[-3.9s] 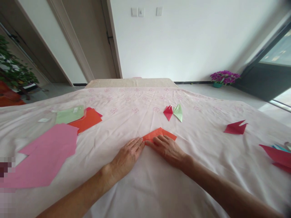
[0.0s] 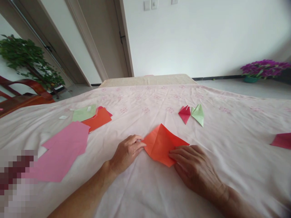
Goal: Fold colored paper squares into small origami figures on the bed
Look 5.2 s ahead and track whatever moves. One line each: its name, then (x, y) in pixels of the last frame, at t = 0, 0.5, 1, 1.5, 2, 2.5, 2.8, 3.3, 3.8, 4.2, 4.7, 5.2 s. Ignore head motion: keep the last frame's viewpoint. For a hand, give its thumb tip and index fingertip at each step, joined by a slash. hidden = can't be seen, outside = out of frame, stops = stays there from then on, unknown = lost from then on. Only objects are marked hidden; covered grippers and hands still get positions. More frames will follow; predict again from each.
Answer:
orange origami paper square: (164, 144) (164, 141) (166, 144) (169, 152) (168, 155) stops
left hand: (143, 147)/(147, 146) (141, 146)/(146, 144) (139, 145)/(146, 143) (152, 158)/(156, 152) (149, 157)/(154, 149) (148, 156)/(150, 144) (147, 154)/(149, 141) (145, 149)/(147, 138) (144, 142)/(147, 138) (144, 139)/(144, 138) (145, 137)/(147, 136) (144, 139)/(148, 136)
right hand: (174, 160)/(169, 158) (177, 154)/(176, 156) (172, 159)/(172, 164) (171, 137)/(174, 120) (176, 141)/(165, 137) (174, 143)/(159, 139) (171, 143)/(157, 139) (173, 146)/(159, 141) (173, 147)/(160, 146) (173, 146)/(163, 148) (172, 146)/(163, 148) (173, 144)/(159, 142)

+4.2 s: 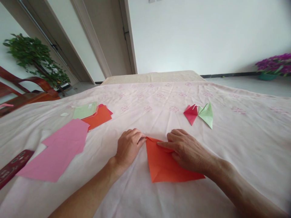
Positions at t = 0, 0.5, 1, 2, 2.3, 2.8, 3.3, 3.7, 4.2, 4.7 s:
orange origami paper square: (167, 161) (167, 161) (168, 161) (172, 160) (172, 160) (175, 157) (175, 144) (175, 141) (172, 156) (174, 155)
left hand: (144, 140)/(145, 139) (146, 138)/(148, 137) (144, 140)/(149, 137) (144, 142)/(150, 139) (144, 142)/(150, 139) (140, 144)/(154, 142) (152, 143)/(155, 143) (154, 140)/(152, 140) (148, 139)/(153, 139) (139, 145)/(148, 140)
right hand: (176, 150)/(165, 151) (176, 150)/(165, 151) (177, 147)/(161, 144) (178, 140)/(169, 139) (181, 142)/(170, 140) (201, 169)/(182, 147) (192, 159)/(188, 162) (194, 151)/(192, 137) (190, 171)/(180, 167) (210, 164)/(196, 149)

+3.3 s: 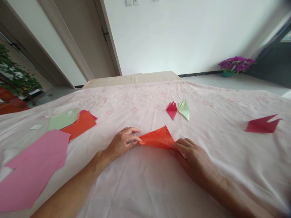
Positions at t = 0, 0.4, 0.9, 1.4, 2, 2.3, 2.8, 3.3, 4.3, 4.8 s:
orange origami paper square: (159, 139) (159, 136) (157, 151) (158, 149) (159, 150) (159, 150) (158, 153) (158, 160) (156, 160) (157, 154)
left hand: (139, 142)/(141, 142) (141, 139)/(138, 140) (134, 139)/(139, 138) (126, 146)/(135, 140) (133, 138)/(135, 132) (137, 142)/(138, 131) (136, 142)/(140, 140) (134, 145)/(138, 147) (130, 147)/(137, 146) (119, 142)/(130, 136)
right hand: (173, 150)/(170, 153) (175, 142)/(173, 130) (172, 160)/(163, 159) (187, 151)/(176, 140) (190, 152)/(176, 144) (190, 145)/(182, 133) (178, 147)/(172, 139) (179, 153)/(170, 151) (181, 157)/(169, 155) (179, 150)/(170, 144)

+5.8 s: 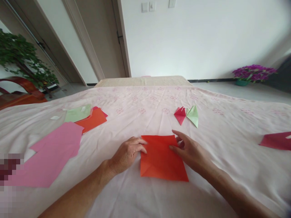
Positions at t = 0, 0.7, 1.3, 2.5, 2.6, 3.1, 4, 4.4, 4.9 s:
left hand: (138, 148)/(147, 155) (143, 149)/(146, 143) (141, 147)/(146, 139) (141, 143)/(144, 139) (141, 141)/(143, 139) (142, 143)/(145, 134) (145, 143)/(146, 137) stops
right hand: (173, 145)/(173, 132) (174, 142)/(169, 133) (174, 147)/(162, 141) (165, 151)/(155, 146) (165, 151)/(155, 146) (165, 151)/(157, 149) (173, 148)/(161, 142) (175, 148)/(163, 148) (171, 149)/(164, 150)

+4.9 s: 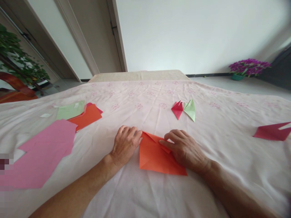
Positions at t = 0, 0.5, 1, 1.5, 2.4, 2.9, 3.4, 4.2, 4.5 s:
orange origami paper square: (159, 155) (158, 156) (157, 155) (157, 157) (158, 160) (157, 160) stops
left hand: (141, 137)/(143, 133) (140, 136)/(143, 133) (137, 135)/(141, 130) (143, 137)/(147, 134) (146, 137)/(143, 139) (149, 134)/(143, 137) (147, 134)/(143, 137) (144, 134)/(143, 137) (142, 135)/(144, 136)
right hand: (169, 144)/(161, 145) (171, 145)/(160, 145) (169, 149)/(157, 147) (167, 148)/(157, 146) (167, 151)/(162, 154) (166, 153)/(161, 156) (168, 155)/(159, 156) (167, 148)/(157, 148) (164, 145)/(152, 139)

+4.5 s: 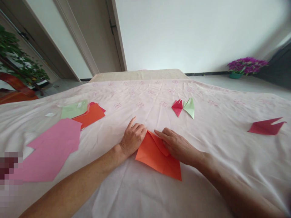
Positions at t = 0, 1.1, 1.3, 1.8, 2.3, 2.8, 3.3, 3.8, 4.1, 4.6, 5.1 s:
orange origami paper square: (158, 155) (158, 156) (158, 155) (159, 154) (168, 135) (169, 138) (170, 139) (171, 140) (164, 138) (171, 143) (171, 146)
left hand: (145, 131)/(146, 133) (148, 130)/(145, 128) (146, 128)/(145, 127) (145, 127)/(146, 127) (132, 131)/(144, 128) (139, 135)/(152, 129) (138, 134)/(150, 128) (141, 137)/(150, 133) (147, 147)/(154, 140) (146, 149)/(154, 142) (147, 150)/(153, 143)
right hand: (166, 141)/(154, 135) (173, 152)/(157, 145) (180, 161)/(163, 151) (184, 147)/(177, 141) (180, 129)/(171, 119) (174, 147)/(163, 142) (176, 151)/(165, 146) (191, 152)/(167, 139) (177, 136)/(161, 134) (156, 133)/(147, 131) (157, 133)/(146, 132)

